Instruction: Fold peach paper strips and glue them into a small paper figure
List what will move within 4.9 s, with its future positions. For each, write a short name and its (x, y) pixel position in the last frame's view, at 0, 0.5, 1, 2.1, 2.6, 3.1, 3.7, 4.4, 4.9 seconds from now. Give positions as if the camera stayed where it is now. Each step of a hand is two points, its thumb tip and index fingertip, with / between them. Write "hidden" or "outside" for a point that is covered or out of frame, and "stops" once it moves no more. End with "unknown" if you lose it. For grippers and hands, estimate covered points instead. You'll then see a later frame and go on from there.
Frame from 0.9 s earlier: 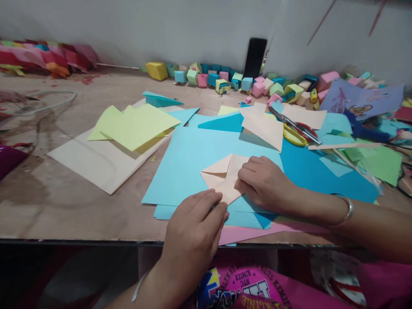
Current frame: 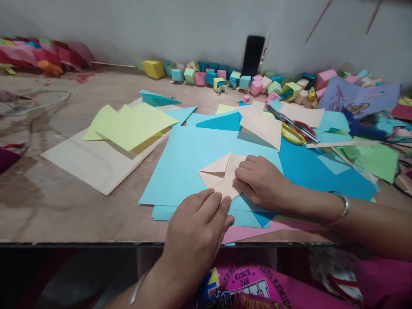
left hand: (230, 214)/(232, 200) (230, 214)/(232, 201) (232, 214)/(233, 201) (219, 205)/(225, 190) (214, 198)/(212, 192) (211, 197)/(210, 193) (220, 208)/(223, 208) (223, 204)/(220, 208) (224, 208)/(226, 208)
right hand: (237, 180)/(244, 186) (226, 195)/(243, 179) (246, 186)/(254, 179) (251, 153)/(240, 153) (248, 166)/(231, 169) (245, 187)/(228, 187) (239, 201)/(241, 195) (230, 186)/(241, 185) (229, 183)/(239, 185)

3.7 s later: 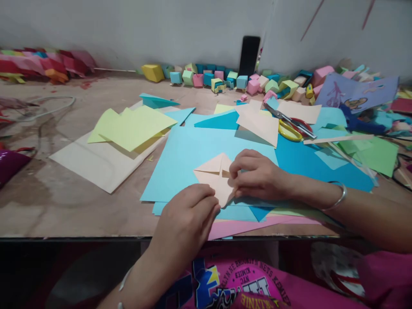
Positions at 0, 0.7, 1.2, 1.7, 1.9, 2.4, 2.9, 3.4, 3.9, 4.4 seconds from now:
left hand: (217, 204)/(220, 203) (220, 199)/(217, 203) (221, 204)/(223, 203) (223, 204)/(223, 206) (223, 203)/(226, 195) (223, 206)/(230, 194) (222, 207)/(228, 195) (227, 207)/(229, 197) (221, 214)/(228, 200) (216, 216)/(226, 206)
right hand: (235, 196)/(238, 191) (227, 183)/(238, 182) (227, 180)/(237, 182) (227, 179)/(235, 181) (227, 179)/(235, 181) (225, 181)/(236, 176) (228, 190)/(239, 175) (239, 181)/(245, 175) (239, 181)/(241, 178) (240, 180)/(240, 178)

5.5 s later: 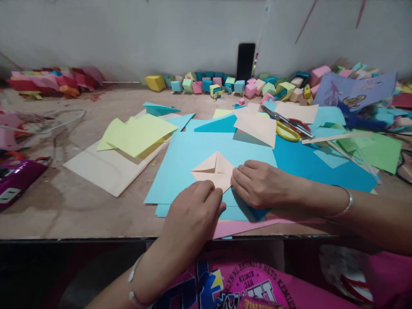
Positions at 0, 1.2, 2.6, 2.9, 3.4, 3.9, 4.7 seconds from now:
folded peach paper: (215, 173) (224, 156) (222, 159) stops
left hand: (220, 202)/(219, 200) (221, 163)/(211, 172) (215, 163)/(212, 170) (215, 161)/(211, 165) (214, 163)/(210, 163) (214, 164)/(211, 163) (216, 164)/(215, 147)
right hand: (238, 187)/(240, 188) (230, 159)/(232, 165) (232, 161)/(233, 164) (235, 159)/(233, 158) (233, 158)/(235, 158) (232, 158)/(234, 158) (232, 160)/(226, 145)

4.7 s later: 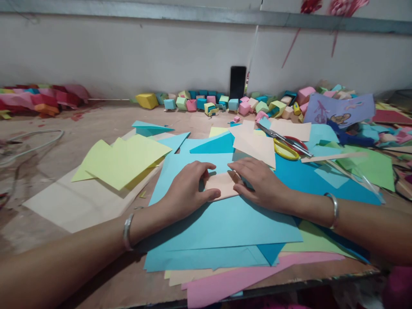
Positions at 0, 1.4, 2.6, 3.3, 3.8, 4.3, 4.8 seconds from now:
folded peach paper: (222, 185) (229, 191) (214, 187) (227, 206) (224, 211) (226, 204) (224, 204)
left hand: (217, 191)/(216, 171) (219, 197)/(218, 201) (219, 179)/(227, 196) (229, 197)/(224, 217) (232, 204)/(222, 225) (226, 211)/(239, 203) (231, 212)/(237, 208)
right hand: (235, 185)/(228, 168) (241, 188)/(238, 192) (236, 225)/(226, 217) (246, 204)/(238, 201) (242, 205)/(239, 200) (243, 202)/(238, 197) (252, 205)/(237, 201)

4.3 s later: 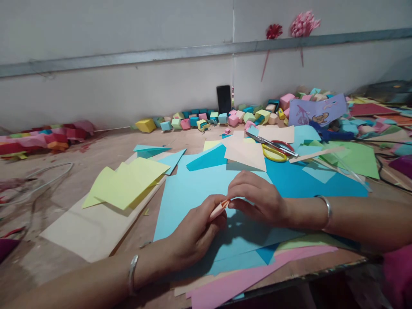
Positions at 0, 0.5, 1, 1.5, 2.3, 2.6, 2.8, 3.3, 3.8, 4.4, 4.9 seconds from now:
folded peach paper: (219, 210) (216, 210) (224, 218) (227, 208) (228, 205) (229, 209) (231, 221) (229, 225) (232, 228) (228, 217) (227, 210)
left hand: (221, 217)/(232, 209) (223, 217)/(230, 213) (221, 227)/(231, 218) (221, 223)/(231, 210) (222, 220)/(226, 222) (219, 213)/(222, 212) (223, 221)/(226, 220) (221, 224)/(223, 229) (222, 228)/(228, 233) (219, 220)/(223, 223) (220, 216)/(223, 220)
right hand: (231, 207)/(227, 203) (239, 208)/(225, 206) (236, 216)/(229, 218) (240, 210)/(236, 210) (236, 206)/(240, 208) (231, 216)/(242, 216) (233, 231)/(241, 226) (234, 230)/(234, 228) (239, 240)/(241, 240) (233, 227)/(236, 219) (229, 213)/(231, 210)

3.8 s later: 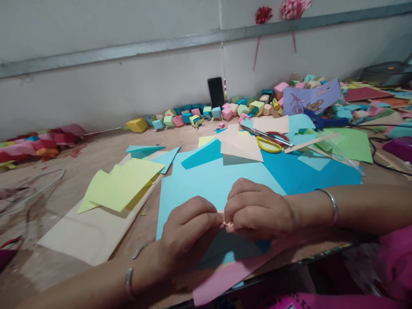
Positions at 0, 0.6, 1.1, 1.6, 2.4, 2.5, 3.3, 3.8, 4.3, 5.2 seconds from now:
folded peach paper: (227, 222) (223, 211) (222, 205) (222, 201) (215, 207) (216, 207) (220, 206) (219, 204) (224, 216) (221, 205)
left hand: (218, 222)/(223, 227) (215, 215)/(218, 217) (216, 211)/(218, 215) (215, 208)/(217, 213) (217, 242)/(225, 227) (217, 247)/(226, 232) (218, 249)/(226, 232) (227, 230)/(221, 215) (218, 221)/(223, 218) (219, 208)/(226, 204)
right hand: (233, 233)/(235, 233) (227, 222)/(230, 213) (224, 208)/(226, 205) (226, 203)/(226, 201) (232, 227)/(231, 220) (236, 235)/(231, 224) (237, 239)/(229, 228) (233, 225)/(230, 215) (236, 223)/(234, 220) (227, 186)/(231, 190)

